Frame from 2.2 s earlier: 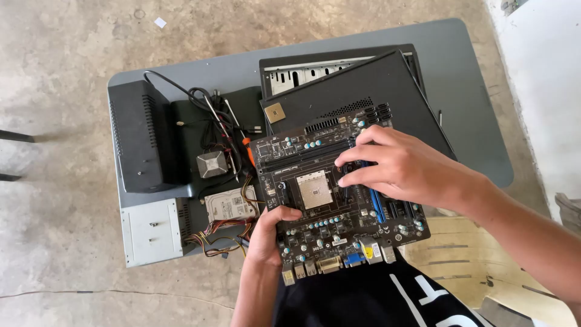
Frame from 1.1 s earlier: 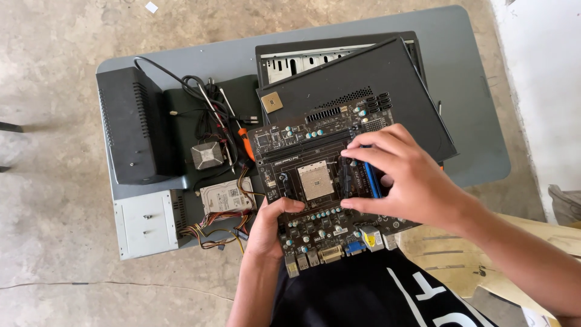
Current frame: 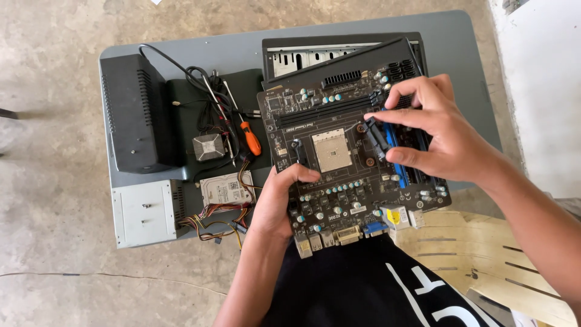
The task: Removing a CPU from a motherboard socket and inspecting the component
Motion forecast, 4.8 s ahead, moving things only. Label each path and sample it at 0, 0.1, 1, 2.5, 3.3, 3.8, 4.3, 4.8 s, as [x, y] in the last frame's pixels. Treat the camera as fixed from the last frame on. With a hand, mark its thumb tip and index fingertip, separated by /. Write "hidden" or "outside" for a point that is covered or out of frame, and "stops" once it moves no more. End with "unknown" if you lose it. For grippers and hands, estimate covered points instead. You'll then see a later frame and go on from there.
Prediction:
black motherboard: [350, 159] [351, 154] [365, 121] [351, 129] [351, 111] [342, 111] stops
black plastic cooler retention bracket: [377, 138] [379, 130] [389, 94] [366, 117] [362, 102] [362, 102] [362, 102] [356, 102]
left hand: [312, 175]/[304, 169] [315, 171]/[311, 165] [328, 133]/[329, 134] [321, 135]/[320, 140] [323, 115]/[313, 111] [326, 115]/[292, 100] [322, 115]/[290, 97] [358, 119]/[343, 87]
right hand: [391, 157]/[371, 119] [396, 149]/[374, 112] [406, 120]/[386, 70] [377, 142]/[370, 87] [403, 106]/[399, 96] [394, 107]/[392, 96] [377, 114]/[392, 100] [382, 108]/[384, 101]

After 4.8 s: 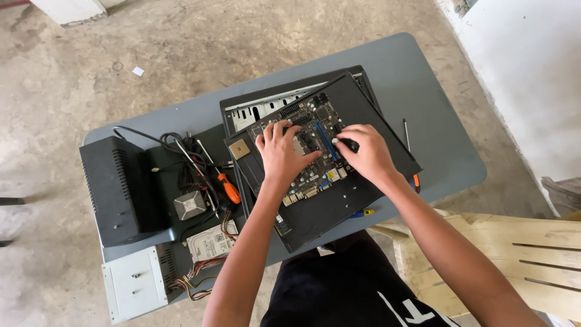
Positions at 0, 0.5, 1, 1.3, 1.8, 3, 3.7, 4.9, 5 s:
right hand: [337, 142]/[338, 136] [319, 149]/[320, 145] [318, 148]/[320, 145] [315, 148]/[318, 145] [314, 152]/[317, 145] [317, 148]/[318, 146] [314, 150]/[318, 150] [314, 151]/[321, 147] [315, 150]/[320, 146]

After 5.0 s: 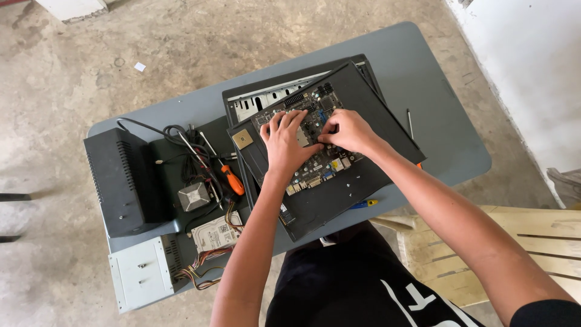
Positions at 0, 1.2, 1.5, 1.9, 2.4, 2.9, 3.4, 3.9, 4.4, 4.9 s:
long screwdriver with orange and black handle: [412, 138] [412, 138] [412, 138] [412, 138] [415, 152] [430, 83] [335, 94] [320, 96] [312, 91] [319, 93]
left hand: [320, 146]/[305, 113] [319, 144]/[308, 116] [321, 146]/[308, 117] [321, 144]/[310, 117] [318, 148]/[310, 125] [322, 144]/[309, 109] [321, 145]/[311, 120] [320, 144]/[311, 120] [321, 144]/[309, 117] [320, 144]/[309, 116]
right hand: [319, 138]/[324, 135] [324, 127]/[315, 119] [325, 128]/[315, 125] [360, 107]/[358, 87] [412, 171]/[416, 167] [470, 65]/[480, 64] [357, 74]/[367, 67] [342, 87]/[346, 73] [318, 73]/[319, 26] [311, 64]/[332, 65]

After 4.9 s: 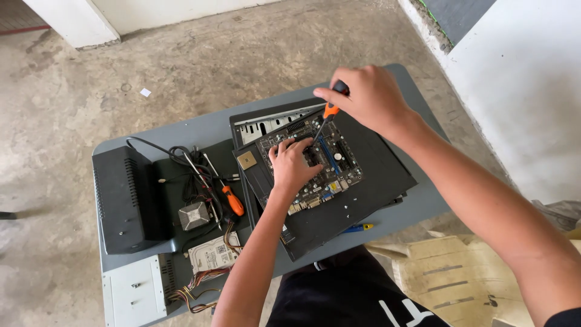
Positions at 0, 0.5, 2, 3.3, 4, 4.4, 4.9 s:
long screwdriver with orange and black handle: [329, 114] [324, 113] [317, 114] [317, 116] [313, 118] [312, 123] [312, 123]
left hand: [320, 167]/[310, 140] [320, 167]/[308, 138] [331, 151]/[313, 113] [322, 169]/[309, 144] stops
right hand: [316, 93]/[335, 94] [310, 85]/[355, 96] [305, 85]/[355, 94] [351, 104]/[336, 103] [330, 126]/[330, 99] [328, 126]/[329, 98] [341, 111]/[330, 106]

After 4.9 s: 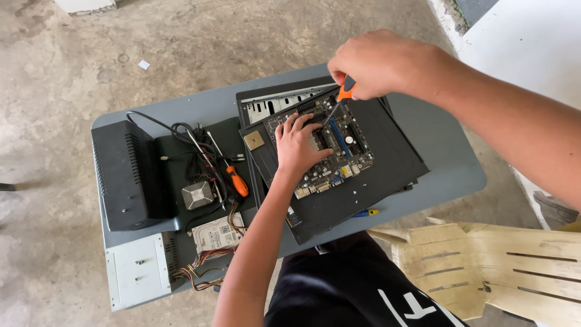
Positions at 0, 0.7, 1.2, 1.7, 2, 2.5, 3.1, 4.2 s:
long screwdriver with orange and black handle: [342, 97] [341, 99] [343, 98] [344, 98] [341, 100] [337, 106] [367, 116] [363, 114]
left hand: [332, 151]/[319, 125] [332, 152]/[319, 125] [332, 151]/[319, 125] [331, 151]/[319, 124] [331, 151]/[319, 125] [332, 152]/[320, 125] [333, 153]/[331, 144] [368, 122]/[355, 105]
right hand: [358, 89]/[346, 84] [327, 83]/[364, 81] [354, 103]/[349, 89] [357, 92]/[349, 91] [345, 111]/[349, 90] [339, 99]/[358, 89] [374, 119]/[378, 115] [332, 91]/[369, 108]

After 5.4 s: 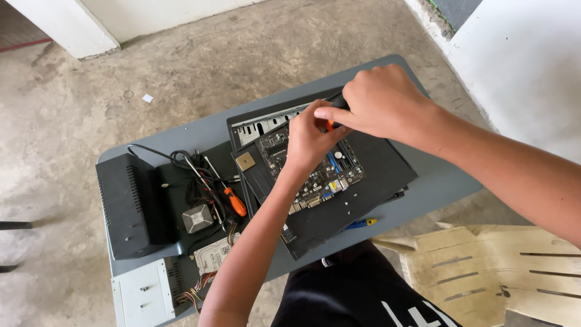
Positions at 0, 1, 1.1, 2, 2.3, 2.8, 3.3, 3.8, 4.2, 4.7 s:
long screwdriver with orange and black handle: [330, 125] [334, 122] [333, 130] [330, 133] [333, 132] [335, 135] [336, 135] [339, 136] [334, 134] [401, 82]
left hand: [347, 125]/[337, 111] [337, 126]/[343, 112] [348, 132]/[339, 106] [346, 138]/[331, 119] [337, 134]/[343, 121] [350, 138]/[337, 117] [322, 171]/[312, 139] [322, 172]/[310, 146] [322, 172]/[309, 146] [316, 170]/[300, 136]
right hand: [325, 115]/[371, 115] [349, 119]/[343, 108] [328, 114]/[369, 114] [322, 121]/[359, 113] [341, 129]/[338, 121] [333, 119]/[360, 113] [354, 135]/[347, 121] [346, 135]/[357, 122] [338, 134]/[346, 122] [431, 90]/[431, 62]

